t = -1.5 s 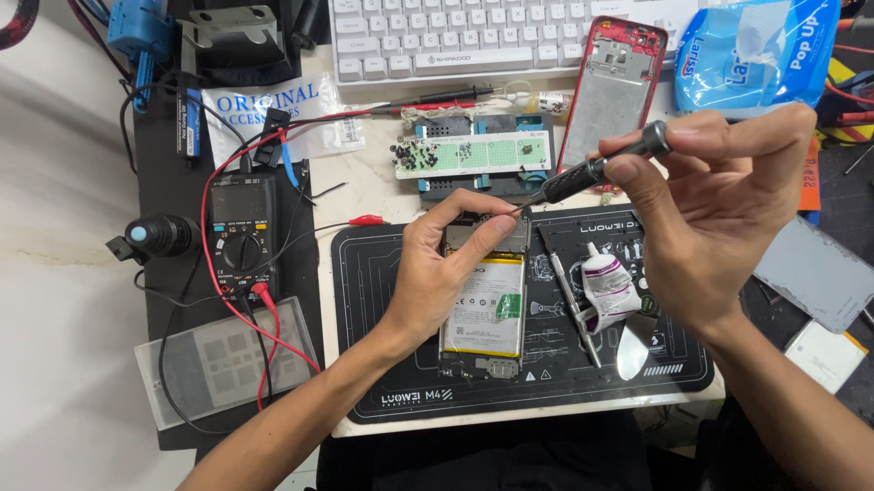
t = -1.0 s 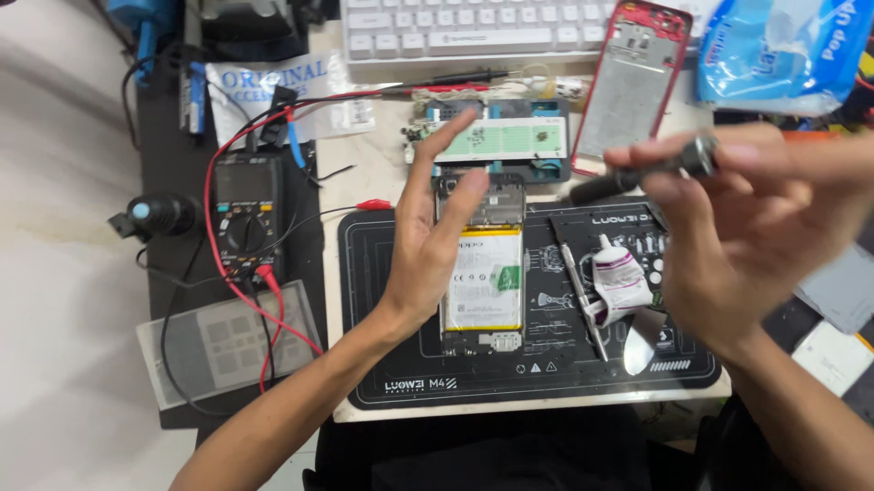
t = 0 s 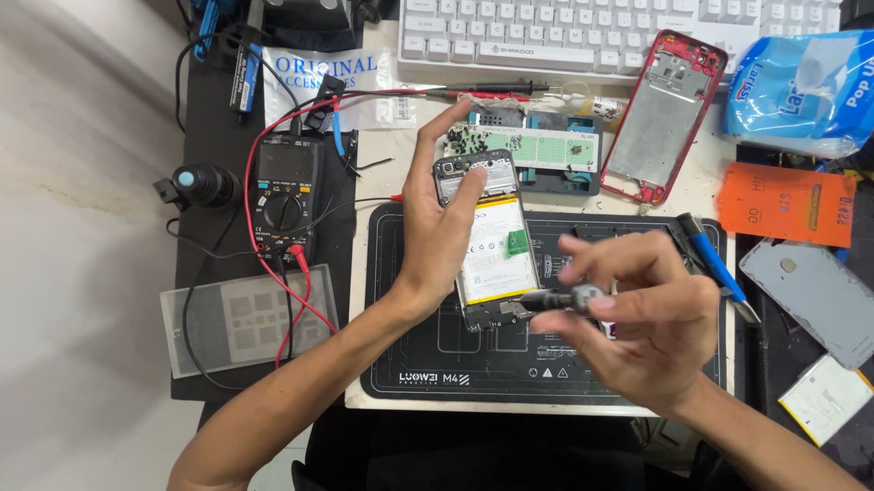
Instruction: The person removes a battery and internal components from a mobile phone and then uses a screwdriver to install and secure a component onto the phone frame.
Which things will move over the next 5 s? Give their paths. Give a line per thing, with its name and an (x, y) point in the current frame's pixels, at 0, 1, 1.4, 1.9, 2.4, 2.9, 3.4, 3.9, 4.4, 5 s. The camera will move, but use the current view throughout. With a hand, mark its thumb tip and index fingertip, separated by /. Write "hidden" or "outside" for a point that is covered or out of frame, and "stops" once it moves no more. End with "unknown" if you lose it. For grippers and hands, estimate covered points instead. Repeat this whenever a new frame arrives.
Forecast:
opened phone with exposed battery: (489, 240) (486, 233) (488, 230) (502, 250) (516, 265) (524, 275) (523, 280) (523, 282) (528, 280) (526, 244)
black precision screwdriver: (557, 301) (552, 297) (552, 298) (692, 129) (677, 129) (676, 150) (669, 167) (659, 178) (663, 179) (794, 165)
left hand: (481, 171)/(469, 103) (475, 168)/(470, 110) (476, 165)/(479, 126) (495, 184)/(518, 175) (525, 189)/(543, 188) (564, 217)/(569, 196) (559, 216)/(565, 215) (555, 204)/(563, 212) (544, 213)/(539, 153) (525, 177)/(546, 179)
right hand: (545, 314)/(602, 284) (553, 322)/(600, 292) (556, 309)/(591, 296) (726, 116)/(791, 104) (702, 124)/(762, 116) (716, 134)/(784, 118) (701, 156)/(779, 141) (689, 177)/(764, 172) (703, 173)/(784, 167) (842, 176)/(860, 170)

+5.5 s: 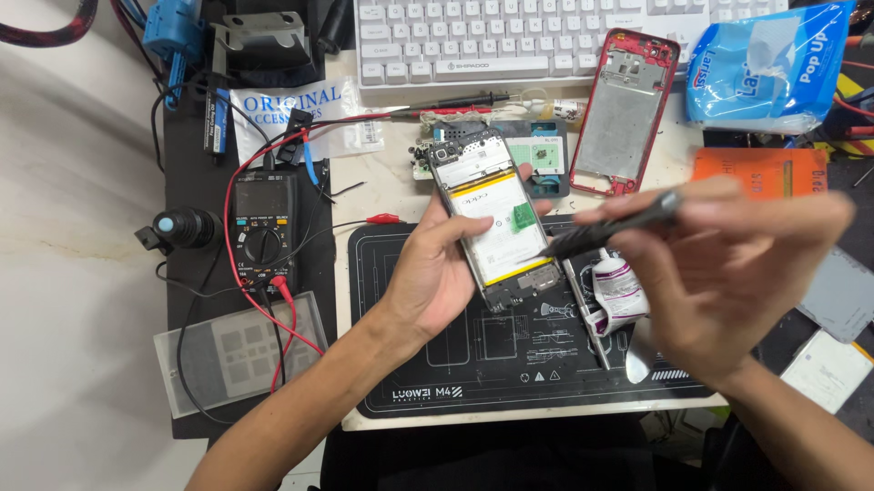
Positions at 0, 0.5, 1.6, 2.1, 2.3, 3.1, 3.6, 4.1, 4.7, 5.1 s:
black precision screwdriver: (604, 233) (543, 287) (553, 251) (539, 224) (539, 225) (541, 225) (538, 278) (542, 282) (550, 287) (543, 273)
left hand: (488, 224)/(489, 151) (485, 210)/(479, 154) (492, 236)/(475, 149) (490, 233)/(484, 152) (487, 233)/(482, 152) (488, 234)/(480, 152) (491, 231)/(472, 145) (493, 232)/(477, 149) stops
right hand: (631, 235)/(710, 199) (559, 297)/(566, 282) (571, 255)/(609, 221) (571, 206)/(592, 171) (569, 207)/(591, 171) (572, 208)/(595, 172) (548, 301)/(589, 277) (551, 301)/(599, 279) (546, 298)/(612, 264) (560, 282)/(590, 263)

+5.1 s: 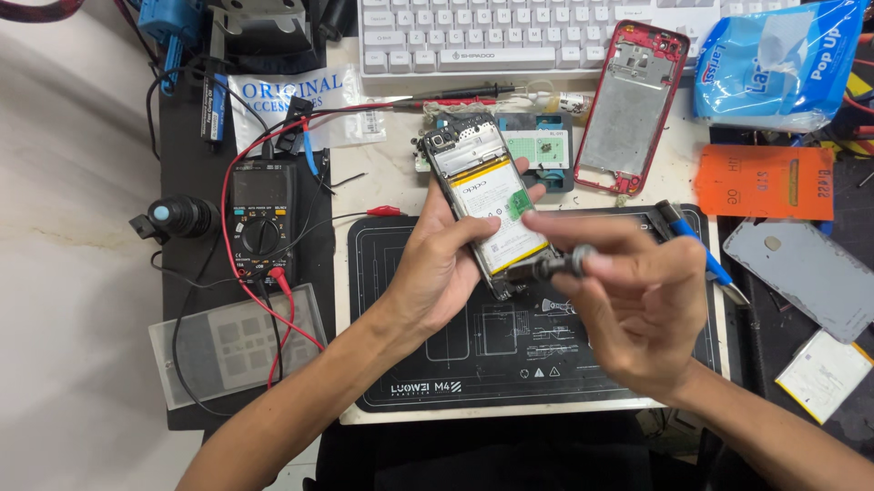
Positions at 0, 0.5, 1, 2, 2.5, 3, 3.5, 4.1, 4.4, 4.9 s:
opened phone with exposed battery: (492, 206) (492, 209) (478, 199) (502, 220) (501, 218) (506, 227) (503, 222) (507, 228) (507, 225) (481, 215)
black precision screwdriver: (550, 267) (551, 272) (598, 186) (635, 140) (624, 161) (628, 171) (635, 171) (627, 191) (628, 198) (570, 277)
left hand: (497, 224)/(483, 144) (496, 228)/(483, 145) (488, 227)/(462, 134) (520, 215)/(518, 164) (524, 217)/(530, 213) (522, 216)/(532, 208) (521, 219)/(531, 205) (514, 208)/(529, 214) (523, 217)/(534, 221) (485, 195)/(470, 133)
right hand: (566, 277)/(599, 257) (559, 295)/(614, 260) (626, 186)/(688, 162) (674, 126)/(741, 102) (661, 145)/(729, 128) (662, 161)/(735, 141) (668, 163)/(742, 153) (659, 190)/(748, 172) (645, 200)/(742, 170) (586, 292)/(594, 265)

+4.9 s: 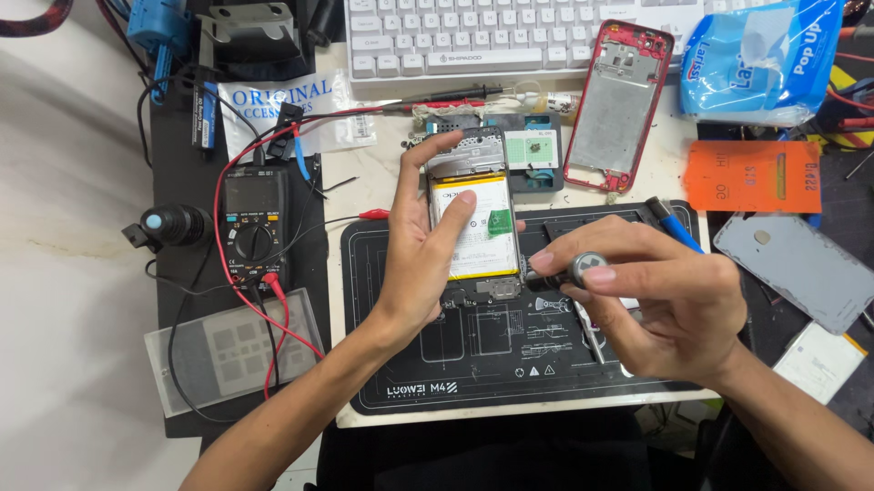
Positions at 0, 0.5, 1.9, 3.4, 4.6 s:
opened phone with exposed battery: (472, 217) (471, 214) (452, 212) (450, 207) (448, 193)
black precision screwdriver: (560, 277) (557, 274) (537, 252) (536, 246) (562, 244)
left hand: (476, 197)/(460, 135) (471, 194)/(456, 135) (452, 190)/(447, 149) (446, 187)/(454, 153) (444, 188)/(338, 121)
right hand: (577, 292)/(582, 265) (545, 298)/(575, 257) (547, 266)/(578, 246) (546, 266)/(570, 246) (511, 257)/(515, 256)

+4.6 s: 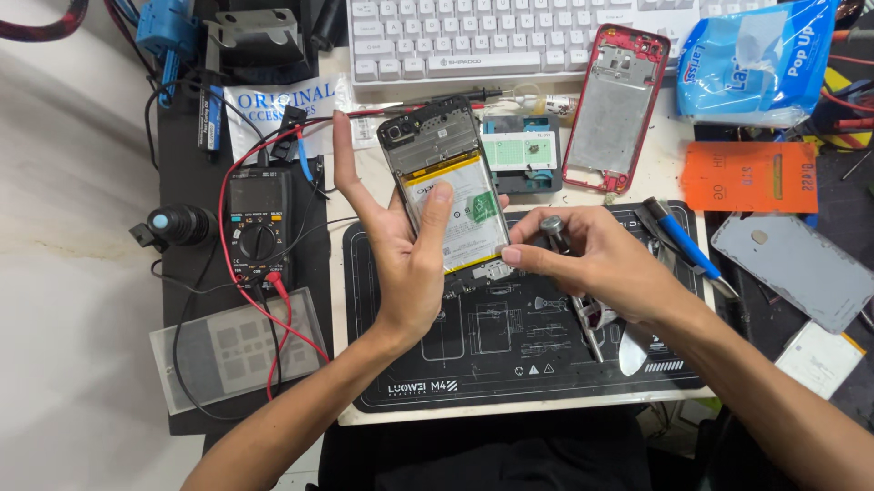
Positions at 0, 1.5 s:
opened phone with exposed battery: (448, 195) (486, 232)
black precision screwdriver: (561, 245) (616, 138)
left hand: (444, 190)/(340, 125) (520, 233)/(515, 236)
right hand: (510, 258)/(514, 258) (629, 128)/(687, 96)

